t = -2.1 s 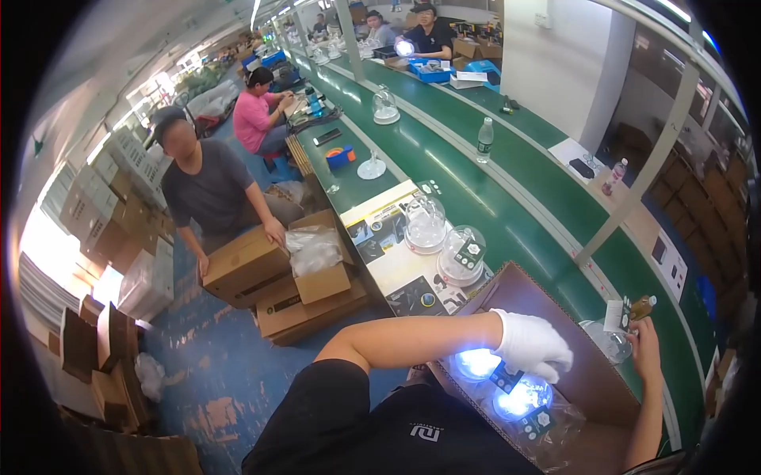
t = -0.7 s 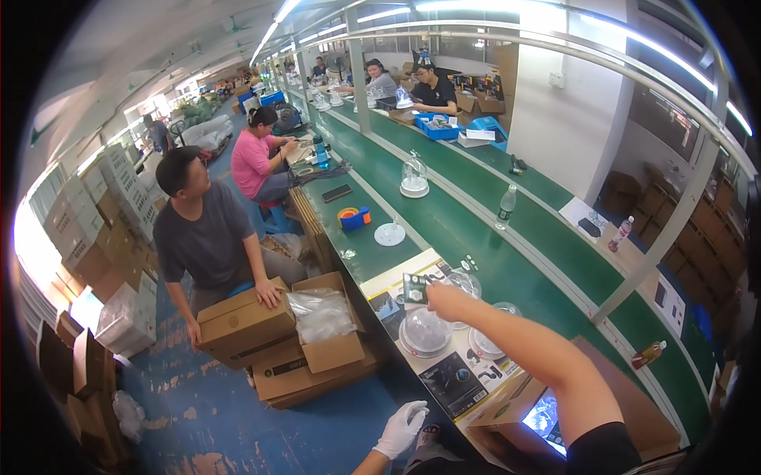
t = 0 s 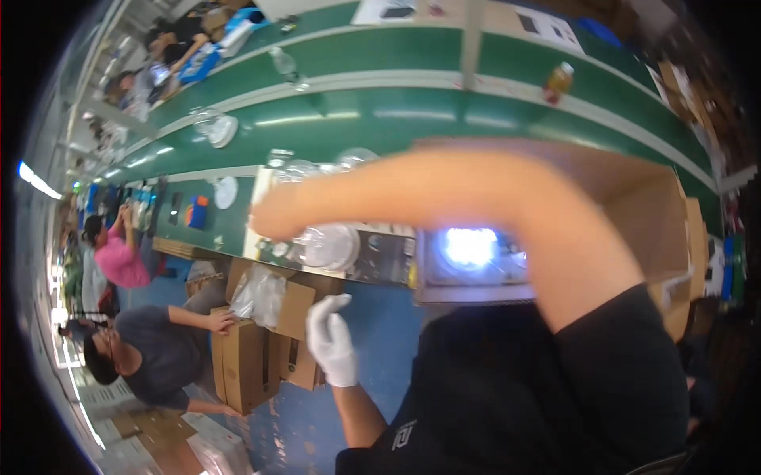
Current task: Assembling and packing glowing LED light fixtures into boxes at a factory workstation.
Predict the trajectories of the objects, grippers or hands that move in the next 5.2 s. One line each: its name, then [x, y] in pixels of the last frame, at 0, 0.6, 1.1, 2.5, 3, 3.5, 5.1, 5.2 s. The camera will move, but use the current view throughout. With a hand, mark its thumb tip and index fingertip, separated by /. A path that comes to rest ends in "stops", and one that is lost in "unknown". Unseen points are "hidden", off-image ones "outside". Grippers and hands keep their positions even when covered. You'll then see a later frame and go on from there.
clear dome lamp with white base and green tag: [326, 247] [346, 222] stops
glowing dome lamp with green tag: [468, 247] [497, 230] [467, 242] stops
clear plastic bag: hidden [599, 241] [602, 244] [579, 243] [583, 248] [589, 240] [601, 238] [598, 239]
left hand: [334, 313]/[335, 299] [507, 241]/[514, 213] [449, 247]/[455, 223] [550, 238]/[554, 233] [560, 226]/[566, 219] [555, 241]/[560, 236] [537, 235]/[537, 223] [533, 233]/[533, 221]
right hand: [282, 242]/[280, 227] [585, 221]/[584, 213] [584, 230]/[577, 222] [570, 262]/[562, 247] [600, 266]/[590, 250] [599, 234]/[591, 220] [595, 243]/[597, 237] [593, 248]/[596, 243]

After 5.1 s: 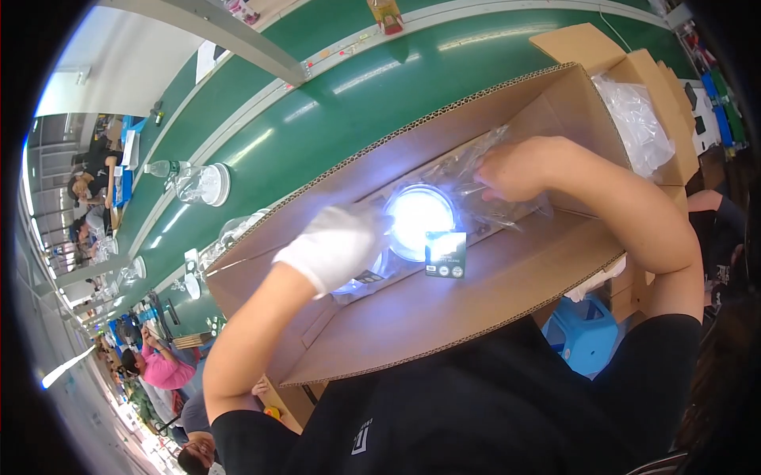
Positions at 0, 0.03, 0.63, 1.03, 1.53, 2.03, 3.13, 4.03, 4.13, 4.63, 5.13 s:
clear dome lamp with white base and green tag: [203, 184] [203, 184] [203, 184] [203, 184] [203, 184] [203, 184] [256, 140] [257, 185] [276, 158] [472, 171] [260, 146]
clear plastic bag: [499, 184] [497, 184] [480, 173] [476, 172] [479, 176] [474, 187] [452, 180] [427, 456] [427, 456] hidden hidden
left hand: [385, 240]/[386, 221] [371, 247]/[372, 229] [323, 279]/[331, 256] [403, 222]/[411, 215] [397, 213]/[410, 206] [385, 249]/[391, 234] [241, 131]/[236, 125] [160, 294]/[74, 290] [145, 264]/[74, 233] [407, 434]/[394, 447] [210, 114]/[204, 102]
right hand: [487, 201]/[494, 184] [489, 205]/[497, 191] [469, 218]/[468, 208] [476, 217]/[479, 213] [492, 231]/[477, 231] [512, 230]/[496, 227] [473, 188]/[463, 171] [504, 42]/[399, 53] [567, 59]/[451, 39] [608, 96]/[527, 59] [373, 384]/[341, 451]

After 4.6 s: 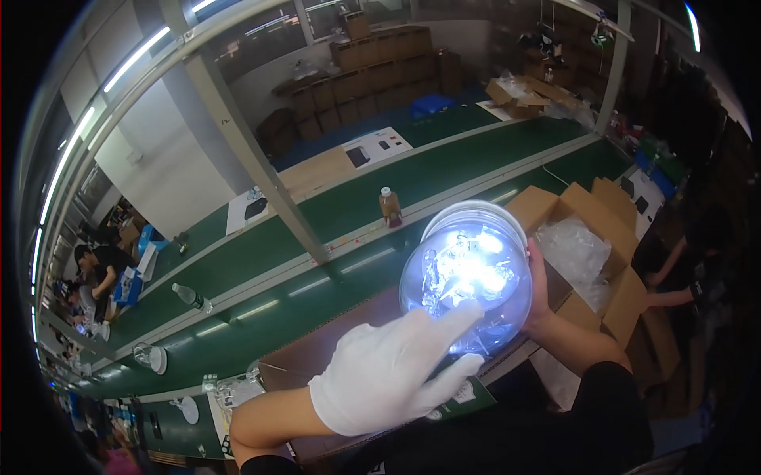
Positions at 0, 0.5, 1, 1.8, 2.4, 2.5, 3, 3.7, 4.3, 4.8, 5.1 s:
clear dome lamp with white base and green tag: [466, 279] [374, 277] [431, 291] [482, 318] [483, 333] [483, 331] [468, 319] [478, 322] [474, 325] [480, 323] [481, 327]
clear plastic bag: hidden hidden hidden hidden [456, 319] [455, 317] [490, 344] [498, 339] [506, 332] stops
clear plastic bag: hidden hidden hidden hidden hidden hidden hidden hidden [559, 247] [565, 253] [574, 232]
left hand: [465, 367]/[466, 313] [306, 258]/[299, 249] [314, 247]/[324, 258] [477, 314]/[472, 313] [501, 343]/[500, 336] [499, 339]/[498, 332] [468, 300]/[459, 301] [478, 292]/[470, 292] [491, 314]/[485, 310] [493, 315]/[481, 300] [524, 279]/[523, 266]
right hand: [526, 238]/[485, 235] [442, 365]/[456, 307] [514, 375]/[504, 319] [467, 279]/[470, 280] [454, 321]/[463, 305] [461, 313]/[469, 300] [527, 338]/[521, 337] [533, 332]/[531, 334] [565, 235]/[556, 233] [583, 246]/[591, 240] [597, 214]/[602, 214]

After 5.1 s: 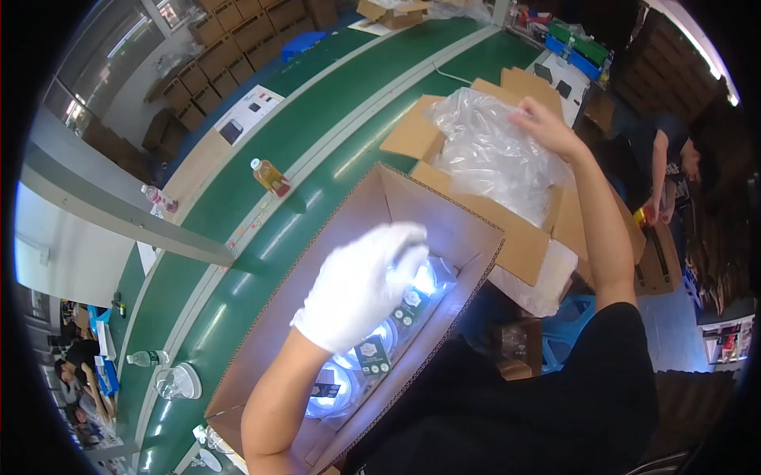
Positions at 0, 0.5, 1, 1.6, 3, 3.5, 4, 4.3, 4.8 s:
clear plastic bag: [485, 145] [467, 125] [476, 147] [474, 148] [376, 285] [355, 336] [366, 340] [354, 341] [352, 340]
left hand: [419, 254]/[415, 231] [494, 167]/[489, 156] [447, 124]/[432, 150] [433, 141]/[417, 171] [271, 424]/[266, 435] [328, 398]/[312, 367] [295, 404]/[285, 379] [328, 423]/[301, 379] [351, 427]/[345, 393]
right hand: [512, 116]/[519, 113] [488, 93]/[498, 100] [467, 189]/[480, 156] [454, 157]/[448, 148] [538, 184]/[532, 180] [414, 287]/[373, 275] [459, 275]/[406, 256] [403, 218]/[378, 213] [460, 166]/[452, 148]

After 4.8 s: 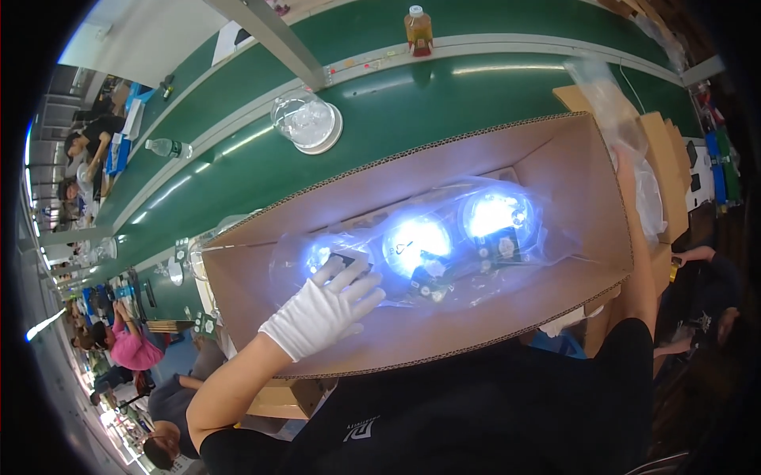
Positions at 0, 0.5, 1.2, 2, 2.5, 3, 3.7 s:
glowing dome lamp with green tag: [333, 260] [333, 260] [333, 260] [327, 232] hidden hidden hidden
glowing dome lamp with green tag: [416, 246] [416, 246] [416, 246] [431, 202] hidden hidden hidden
clear dome lamp with white base and green tag: [498, 218] [498, 218] [498, 218] [552, 192] hidden hidden hidden
clear dome lamp with white base: [307, 121] [307, 121] [360, 101] [58, 244] [114, 369] [391, 227] [448, 213]
long printed cardboard box: [419, 246] [419, 246] [419, 246] [376, 215] [649, 323] [708, 351] [674, 354]
clear plastic bag: [422, 243] [422, 243] [422, 243] [410, 209] hidden hidden hidden
left hand: [362, 327]/[384, 291] [355, 326]/[364, 318] [352, 79]/[352, 71] unknown
right hand: [606, 167]/[611, 147] [632, 223]/[634, 183] [401, 359]/[412, 338] [548, 394]/[561, 353] unknown

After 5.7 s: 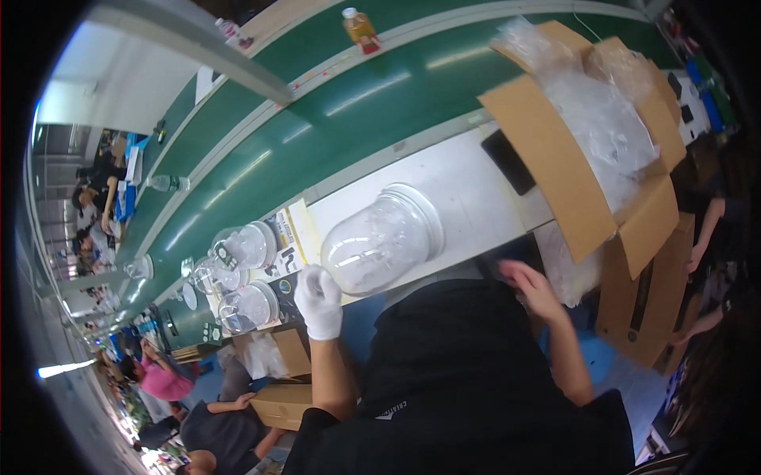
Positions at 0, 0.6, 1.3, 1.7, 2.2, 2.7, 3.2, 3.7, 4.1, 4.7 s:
clear dome lamp with white base: [380, 241] [385, 266] [377, 238] [387, 242] [369, 228] [370, 218] [362, 231] [379, 242] [378, 245] [383, 206]
left hand: [328, 273]/[325, 275] [378, 322]/[371, 318] [356, 290]/[322, 246] [375, 326]/[345, 278] [356, 252]/[326, 203] [307, 235]/[331, 193] [288, 254]/[311, 206] unknown
right hand: [520, 271]/[507, 265] [417, 204]/[400, 217] [445, 185]/[412, 193] [451, 188]/[411, 195] [423, 182]/[388, 193] [420, 189]/[392, 194] [426, 186]/[394, 194] [442, 187]/[408, 190] [448, 194]/[415, 192] [416, 188]/[391, 191]

